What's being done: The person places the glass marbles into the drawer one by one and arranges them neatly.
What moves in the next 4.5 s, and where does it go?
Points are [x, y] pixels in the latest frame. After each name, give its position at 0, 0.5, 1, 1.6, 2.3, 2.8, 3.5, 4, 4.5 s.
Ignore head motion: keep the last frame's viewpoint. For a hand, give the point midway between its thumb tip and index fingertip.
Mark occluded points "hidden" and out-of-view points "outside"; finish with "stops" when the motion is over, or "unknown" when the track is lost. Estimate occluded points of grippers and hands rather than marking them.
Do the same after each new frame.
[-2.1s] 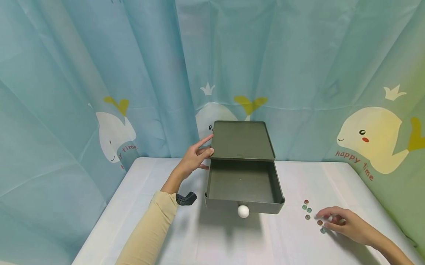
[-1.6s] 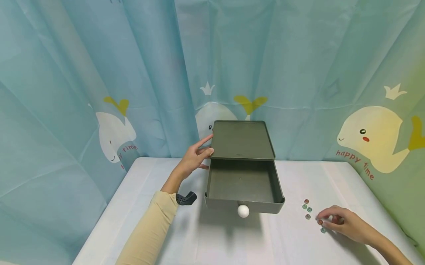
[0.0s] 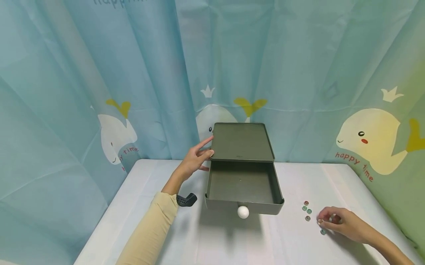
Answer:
red glass marble: [320, 222] [321, 213] [326, 197] [335, 173] [330, 167] [316, 160] [283, 163] [256, 168] [241, 180]
right hand: [320, 224] [323, 216] [327, 200] [337, 178] [332, 172] [318, 165] [285, 167] [257, 172] [242, 182]

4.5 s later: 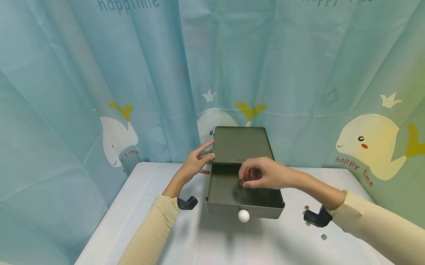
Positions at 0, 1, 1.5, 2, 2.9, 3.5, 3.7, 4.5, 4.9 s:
red glass marble: [242, 183] [237, 195] [236, 196] [237, 196] hidden hidden hidden hidden hidden
right hand: [243, 185] [238, 197] [237, 197] [237, 197] [233, 190] [237, 184] [244, 181] [282, 177] [291, 181]

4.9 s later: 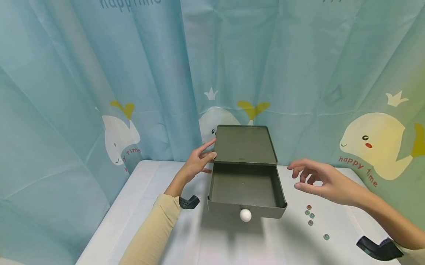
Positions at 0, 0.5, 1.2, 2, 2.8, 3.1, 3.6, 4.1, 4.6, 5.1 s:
green glass marble: [326, 236] [326, 236] [326, 236] [326, 236] [326, 236] [326, 236] [327, 236] [327, 236] [325, 236] [325, 218]
right hand: [294, 180] [307, 194] [322, 219] [323, 236] [325, 239] [326, 239] [327, 239] [327, 239] [326, 239] [325, 221]

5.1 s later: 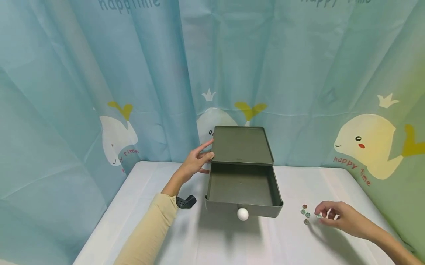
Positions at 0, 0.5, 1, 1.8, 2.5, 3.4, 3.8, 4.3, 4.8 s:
green glass marble: [320, 216] [318, 195] [308, 177] [298, 163] [276, 163] [244, 174] [238, 184] [237, 192] [237, 194]
right hand: [320, 220] [319, 199] [308, 182] [298, 167] [276, 167] [242, 180] [238, 188] [237, 195] [237, 196]

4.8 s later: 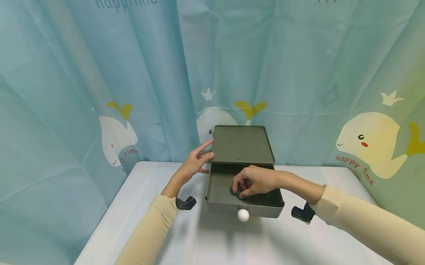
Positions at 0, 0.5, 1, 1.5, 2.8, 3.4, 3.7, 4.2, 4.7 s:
right hand: [238, 197] [238, 198] [237, 196] [237, 189] [264, 174] [285, 176] [294, 182] [302, 196] [309, 209]

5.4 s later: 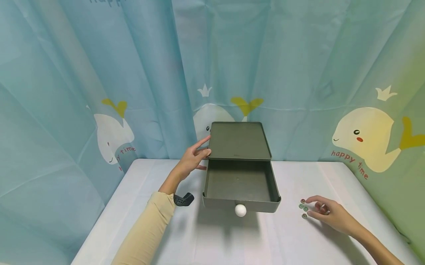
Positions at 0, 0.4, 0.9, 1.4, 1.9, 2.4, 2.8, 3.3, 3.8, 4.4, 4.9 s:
green glass marble: [305, 208] [305, 208] [306, 210] [307, 209] [308, 207] [309, 201] [309, 200] [309, 193] [310, 181] [308, 167] [303, 160]
right hand: [308, 210] [307, 211] [307, 212] [307, 213] [310, 209] [310, 201] [310, 200] [309, 195] [310, 184] [309, 171] [304, 163]

